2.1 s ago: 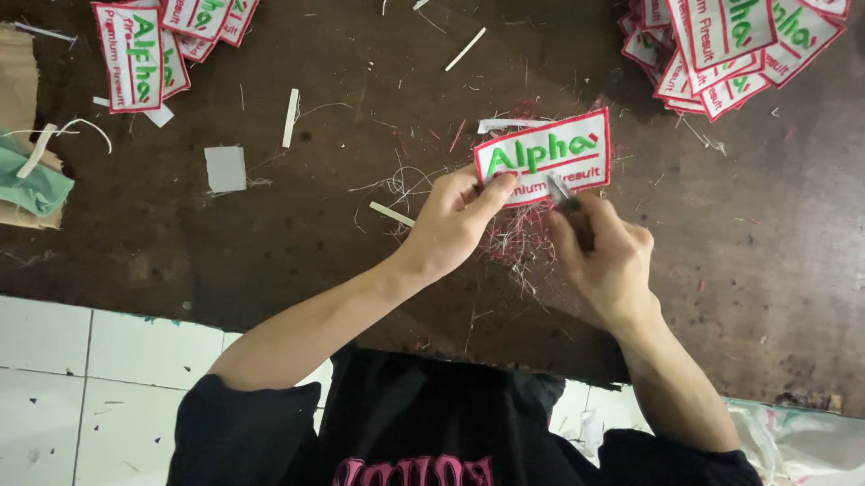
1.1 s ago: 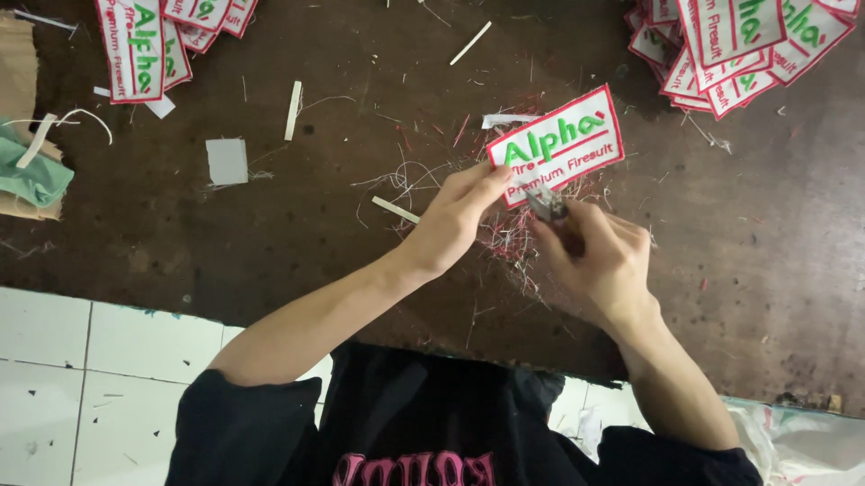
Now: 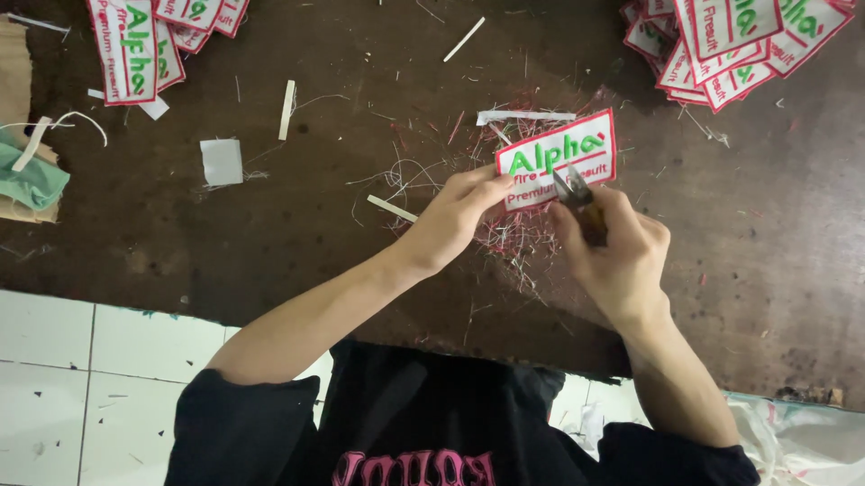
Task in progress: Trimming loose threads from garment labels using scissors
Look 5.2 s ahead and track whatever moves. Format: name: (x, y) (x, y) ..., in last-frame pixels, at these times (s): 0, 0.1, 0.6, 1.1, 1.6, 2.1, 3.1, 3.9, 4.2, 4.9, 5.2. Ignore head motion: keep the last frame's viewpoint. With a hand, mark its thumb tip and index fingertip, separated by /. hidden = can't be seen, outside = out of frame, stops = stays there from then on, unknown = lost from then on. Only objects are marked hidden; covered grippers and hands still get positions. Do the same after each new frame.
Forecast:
red-bordered white Alpha label: (557, 161) (558, 163) (550, 165) (541, 169) (544, 176) (520, 146) (572, 178) outside stops
red-bordered white Alpha label: hidden hidden hidden hidden hidden hidden hidden outside outside (541, 115) (553, 151)
metal thread snips: (578, 197) (578, 192) (584, 189) (574, 198) (570, 203) (670, 165) (662, 195) (679, 129) (676, 128) (628, 161) (639, 160)
left hand: (517, 177)/(544, 172) (516, 178)/(542, 167) (539, 189)/(550, 175) (519, 194)/(531, 195) (527, 184)/(542, 193) (499, 160)/(510, 144) (524, 193)/(519, 183) outside outside (516, 130)/(526, 111) (540, 154)/(545, 137)
right hand: (556, 209)/(579, 198) (558, 204)/(586, 192) (561, 201)/(588, 193) (554, 205)/(579, 196) (555, 211)/(566, 209) (652, 186)/(641, 163) (626, 172)/(649, 219) (664, 125)/(667, 133) (660, 137)/(671, 126) (601, 165)/(597, 129) (587, 164)/(588, 161)

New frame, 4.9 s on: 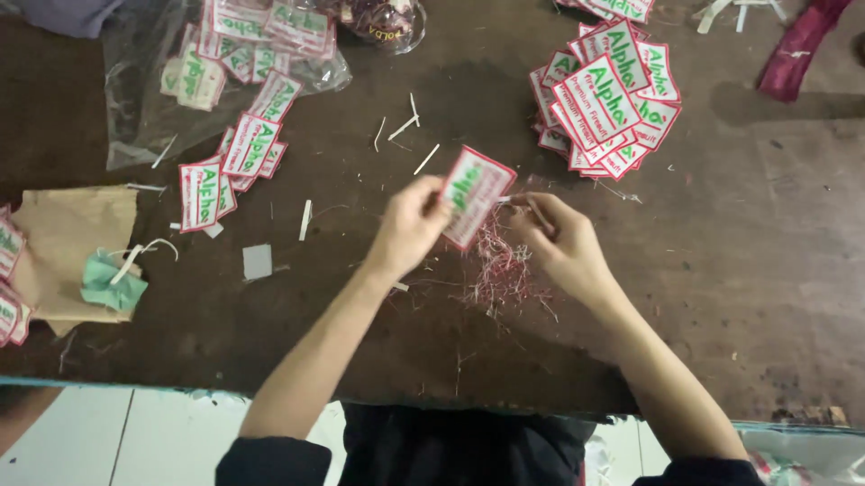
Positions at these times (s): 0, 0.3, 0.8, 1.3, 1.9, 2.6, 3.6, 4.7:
red-bordered white Alpha label: (472, 197) (488, 220) (492, 258) (476, 249) (474, 254) (488, 245) (488, 250) (479, 233)
metal thread snips: (539, 219) (551, 219) (545, 227) (509, 239) (512, 238) (513, 237) (514, 227) (525, 229)
left hand: (456, 209)/(462, 196) (477, 223)/(480, 212) (482, 244)/(495, 237) (464, 226)/(474, 231) (464, 234)/(474, 238) (468, 238)/(478, 230) (472, 244)/(493, 246) (459, 223)/(475, 222)
right hand: (521, 224)/(513, 201) (515, 227)/(517, 225) (510, 234)/(511, 233) (500, 251)/(522, 235) (505, 247)/(521, 234) (500, 250)/(528, 234) (524, 237)/(519, 238) (514, 239)/(534, 222)

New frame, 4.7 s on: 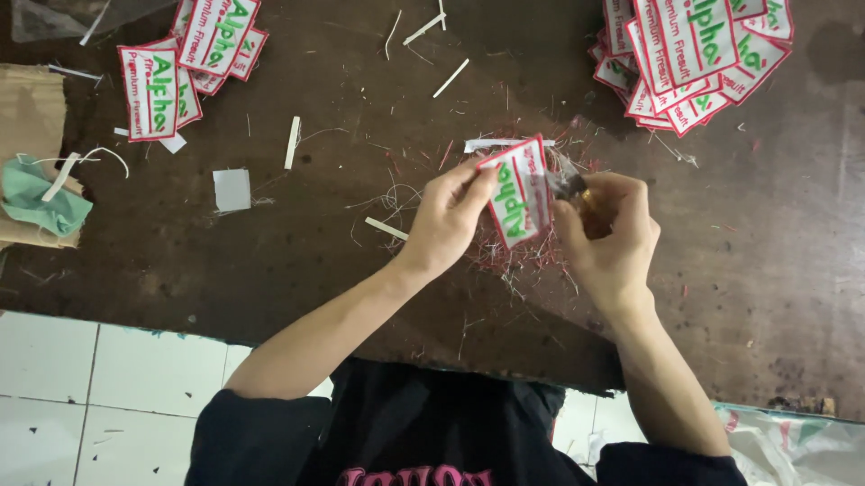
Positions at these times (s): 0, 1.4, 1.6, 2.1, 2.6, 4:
red-bordered white Alpha label: (519, 190) (519, 181) (520, 184) (535, 190) (520, 181) (508, 176)
metal thread snips: (574, 190) (536, 206) (572, 174) (532, 231) (562, 194) (547, 206)
left hand: (497, 176)/(514, 174) (501, 188)/(517, 179) (501, 186)/(518, 184) (513, 201)/(533, 195) (497, 188)/(517, 184) (495, 183)/(514, 182)
right hand: (558, 201)/(588, 183) (525, 215)/(551, 203) (559, 193)/(588, 187) (547, 217)/(528, 207) (540, 211)/(575, 182) (533, 218)/(561, 199)

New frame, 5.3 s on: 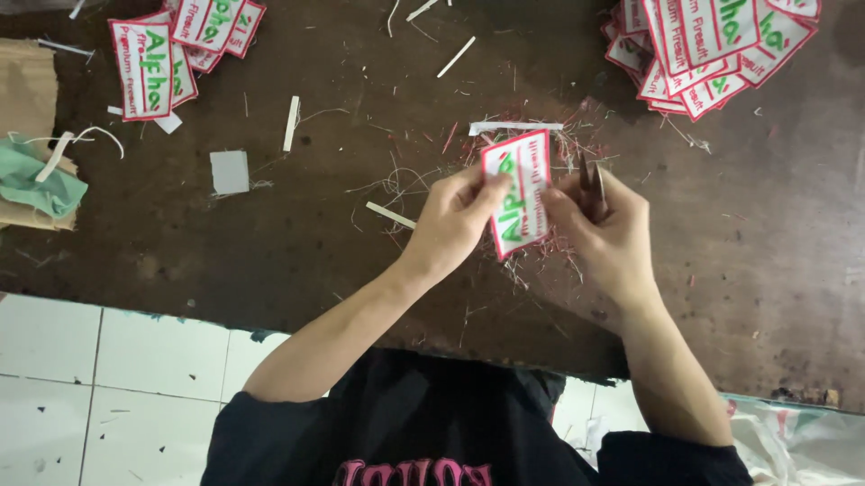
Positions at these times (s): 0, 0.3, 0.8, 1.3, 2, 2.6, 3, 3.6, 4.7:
red-bordered white Alpha label: (518, 192) (504, 174) (511, 175) (513, 176) (513, 170) (526, 190) (518, 180) (520, 188) (520, 188)
metal thread snips: (592, 189) (572, 188) (555, 189) (553, 189) (565, 199) (566, 215) (592, 228) (546, 219) (554, 205)
left hand: (514, 184)/(525, 191) (502, 182)/(517, 189) (513, 186)/(522, 170) (523, 191)/(530, 195) (512, 181)/(522, 179) (528, 208)/(534, 204) (516, 186)/(535, 180) (518, 201)/(532, 186) (517, 199)/(520, 209)
right hand: (545, 199)/(552, 197) (548, 202)/(572, 177) (535, 198)/(563, 167) (534, 205)/(561, 179) (550, 208)/(562, 195) (550, 206)/(555, 190) (579, 215)/(567, 221) (551, 220)/(541, 198) (538, 215)/(558, 192)

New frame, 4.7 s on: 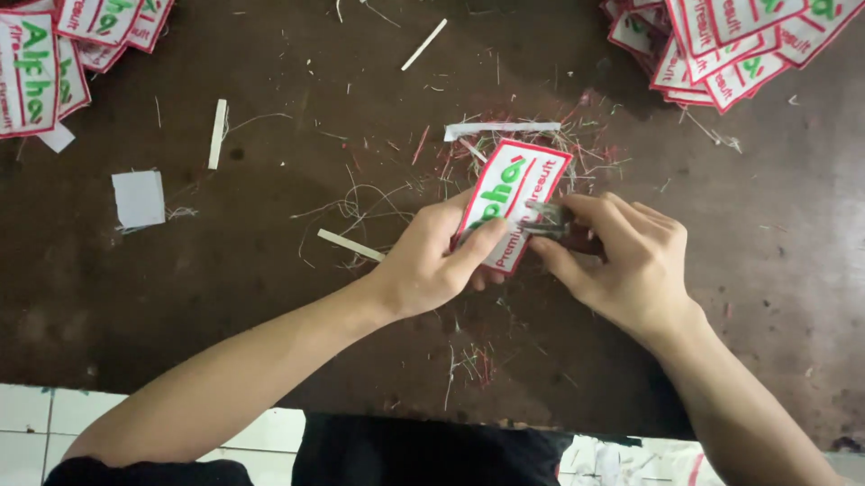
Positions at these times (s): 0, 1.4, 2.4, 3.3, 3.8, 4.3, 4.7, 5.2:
red-bordered white Alpha label: (511, 205) (489, 164) (483, 169) (502, 190) (512, 217) (509, 219) (517, 215) (518, 217)
metal thread snips: (557, 223) (554, 236) (551, 237) (588, 246) (571, 205) (575, 225) (553, 224) (551, 228)
left hand: (508, 222)/(512, 233) (490, 213)/(513, 209) (495, 214)/(513, 211) (497, 226)/(523, 204) (492, 238)/(531, 214) (495, 222)/(534, 208) (495, 217)/(506, 242) (494, 222)/(503, 247)
right hand: (537, 237)/(561, 207) (540, 244)/(567, 239) (533, 253)/(563, 250) (599, 260)/(572, 271) (562, 226)/(584, 186) (557, 245)/(586, 215) (538, 238)/(569, 228) (547, 249)/(569, 229)

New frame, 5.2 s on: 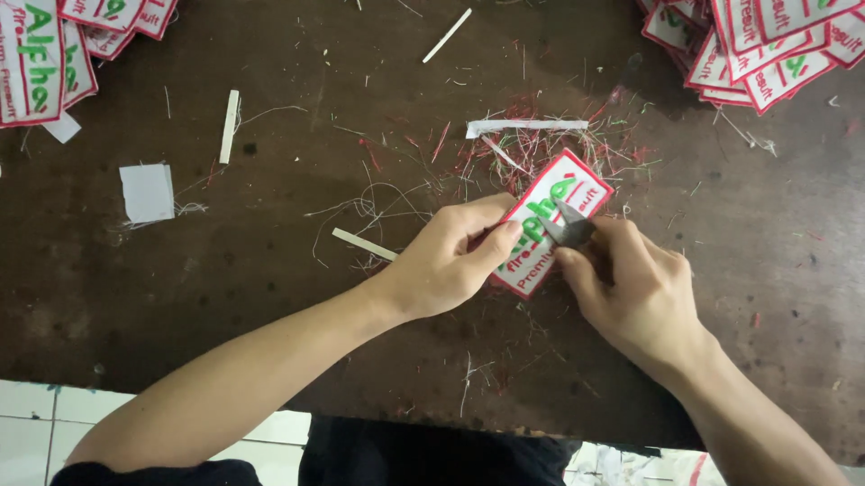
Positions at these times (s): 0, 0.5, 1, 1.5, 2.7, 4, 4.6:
red-bordered white Alpha label: (547, 223) (543, 223) (544, 218) (552, 214) (549, 178) (541, 186) (546, 187)
metal thread snips: (574, 232) (573, 234) (577, 228) (605, 229) (584, 220) (574, 240) (692, 198)
left hand: (522, 227)/(529, 254) (528, 234)/(532, 249) (531, 234)/(541, 209) (521, 220)/(548, 214) (522, 221)/(547, 196) (521, 236)/(548, 207) (518, 235)/(545, 219)
right hand: (570, 254)/(594, 234) (569, 249)/(588, 232) (565, 249)/(598, 233) (592, 244)/(622, 235) (571, 236)/(599, 220) (563, 251)/(587, 244) (690, 207)/(675, 182)

